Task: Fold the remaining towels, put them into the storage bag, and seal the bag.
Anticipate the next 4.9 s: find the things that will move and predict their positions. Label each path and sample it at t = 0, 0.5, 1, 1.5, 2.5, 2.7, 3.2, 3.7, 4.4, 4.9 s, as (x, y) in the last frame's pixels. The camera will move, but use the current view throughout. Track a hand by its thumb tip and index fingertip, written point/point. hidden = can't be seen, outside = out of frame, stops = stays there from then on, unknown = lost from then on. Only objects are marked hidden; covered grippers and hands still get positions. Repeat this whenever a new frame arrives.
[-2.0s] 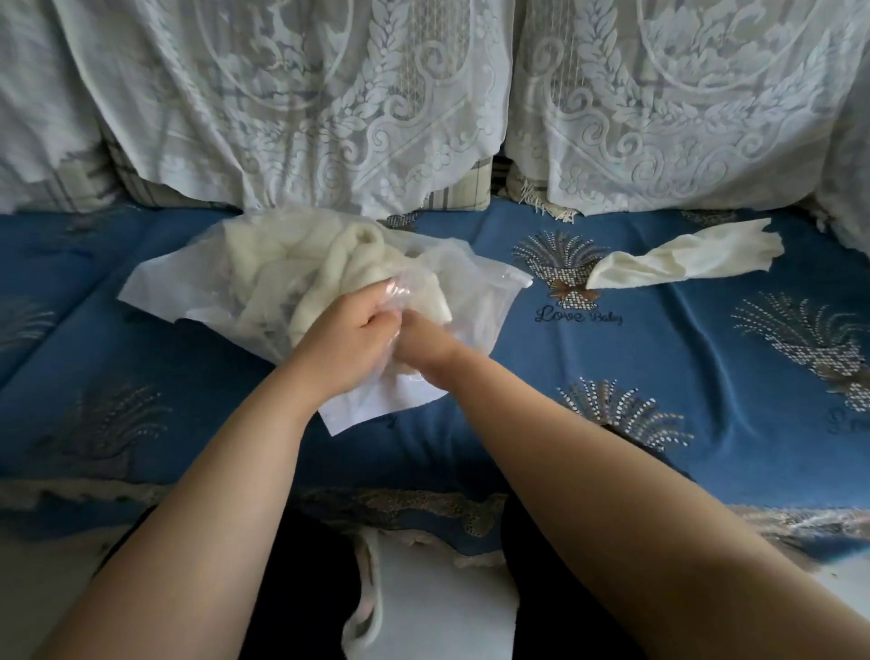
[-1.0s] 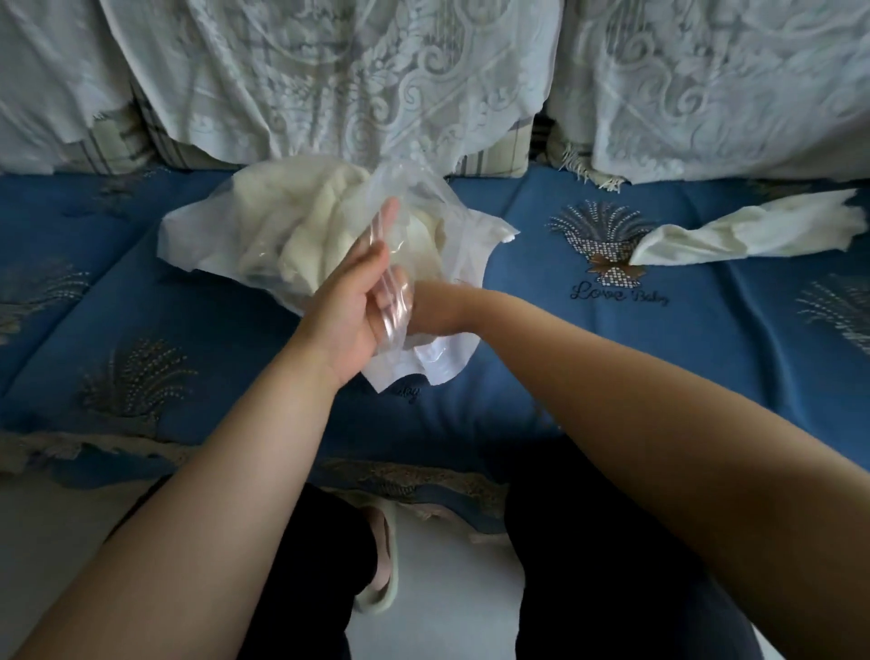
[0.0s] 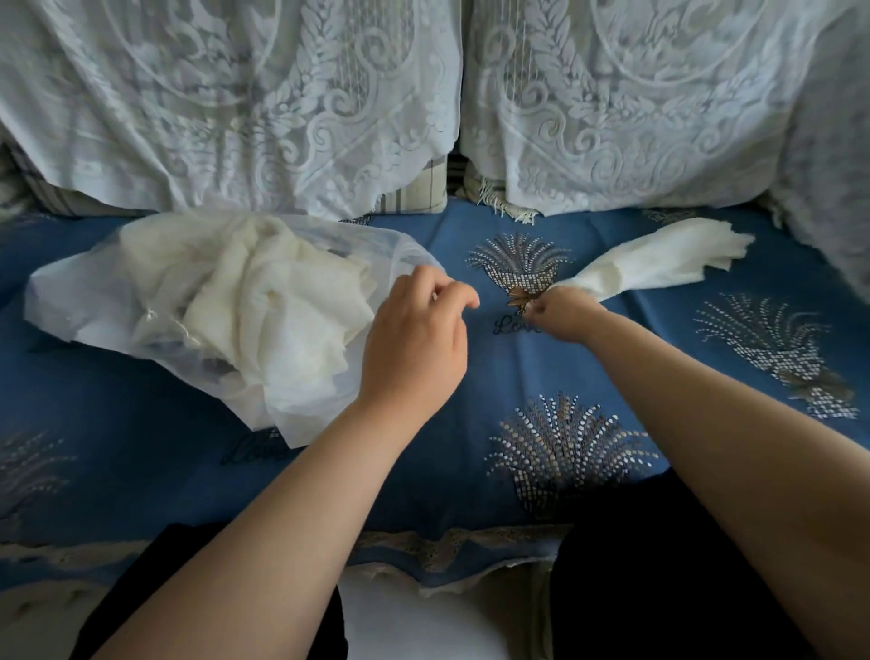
small cream towel: (655, 260) (602, 427) (596, 413) (599, 423) (619, 397) (611, 393) (601, 346) (624, 255) (590, 422) (557, 374)
left hand: (444, 315)/(467, 304) (501, 398)/(502, 396) (562, 418)/(537, 385) (532, 404)/(537, 419) (632, 350)/(655, 368) (603, 327)/(643, 349) (473, 218)/(463, 263) (472, 224)/(476, 183) (462, 299)/(464, 285) (359, 329)/(348, 314)
right hand: (531, 312)/(538, 319) (496, 522)/(493, 542) (596, 397)/(586, 402) (590, 484)/(633, 526) (658, 324)/(651, 328) (675, 331)/(664, 317) (827, 299)/(830, 275) (863, 231)/outside (642, 344)/(678, 294) (620, 372)/(601, 366)

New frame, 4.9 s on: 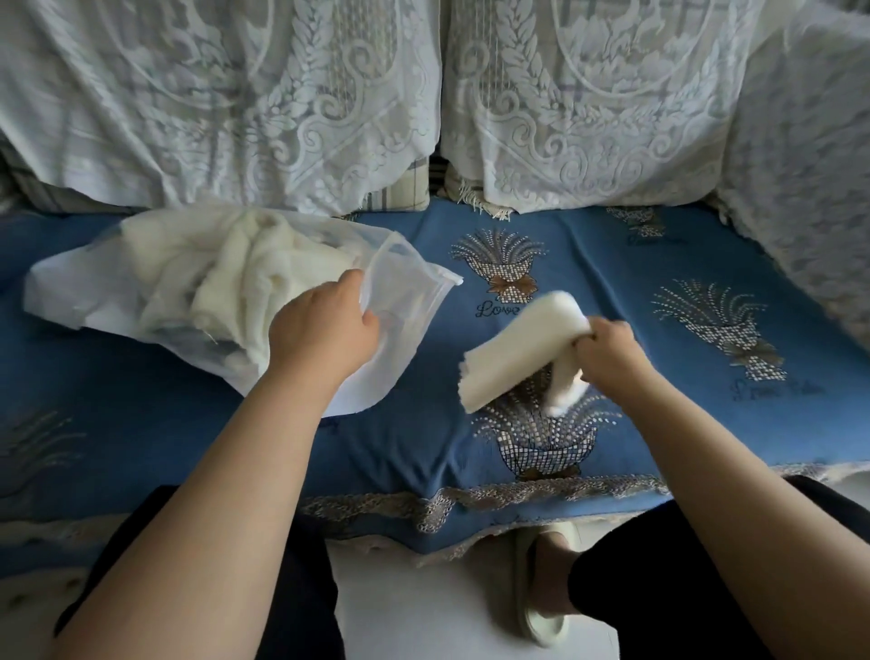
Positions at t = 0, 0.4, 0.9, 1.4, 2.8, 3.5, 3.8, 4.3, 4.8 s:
translucent plastic zip storage bag: (252, 297) (254, 306) (254, 322) (262, 328) (308, 339) (318, 335) (321, 336) (328, 330) (321, 328)
small cream towel: (533, 340) (397, 341) (348, 297) (357, 324) (404, 302) (417, 313) (417, 307) (428, 347) (421, 343)
left hand: (360, 303)/(349, 290) (370, 306)/(381, 315) (366, 355)/(388, 329) (336, 317)/(344, 278) (454, 339)/(446, 303) (490, 385)/(486, 342) (499, 388)/(478, 340) (477, 256)/(471, 248) (476, 237)/(467, 244)
right hand: (586, 339)/(570, 336) (373, 335)/(363, 330) (342, 322)/(332, 307) (302, 422)/(290, 420) (481, 358)/(513, 389) (488, 284)/(493, 300) (486, 274)/(489, 286) (477, 264)/(491, 275) (466, 252)/(487, 269)

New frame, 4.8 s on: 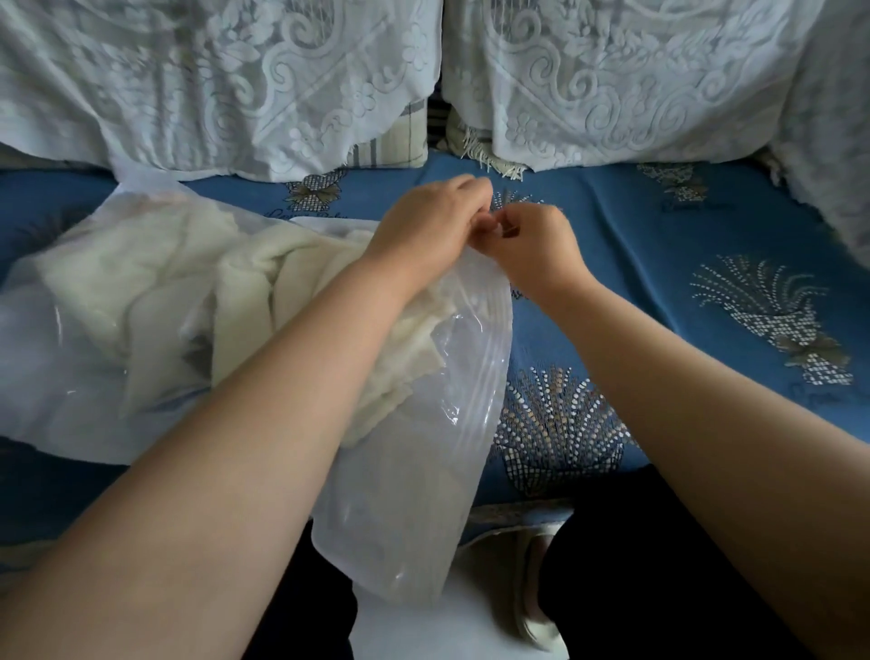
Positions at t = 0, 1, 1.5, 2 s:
small cream towel: (412, 347) (408, 352) (365, 270) (399, 258)
left hand: (484, 208)/(472, 216) (474, 216)/(475, 223) (466, 189)/(460, 197) (514, 309)/(521, 313)
right hand: (470, 227)/(497, 250) (475, 239)/(487, 267) (475, 321)/(491, 344) (497, 323)/(526, 348)

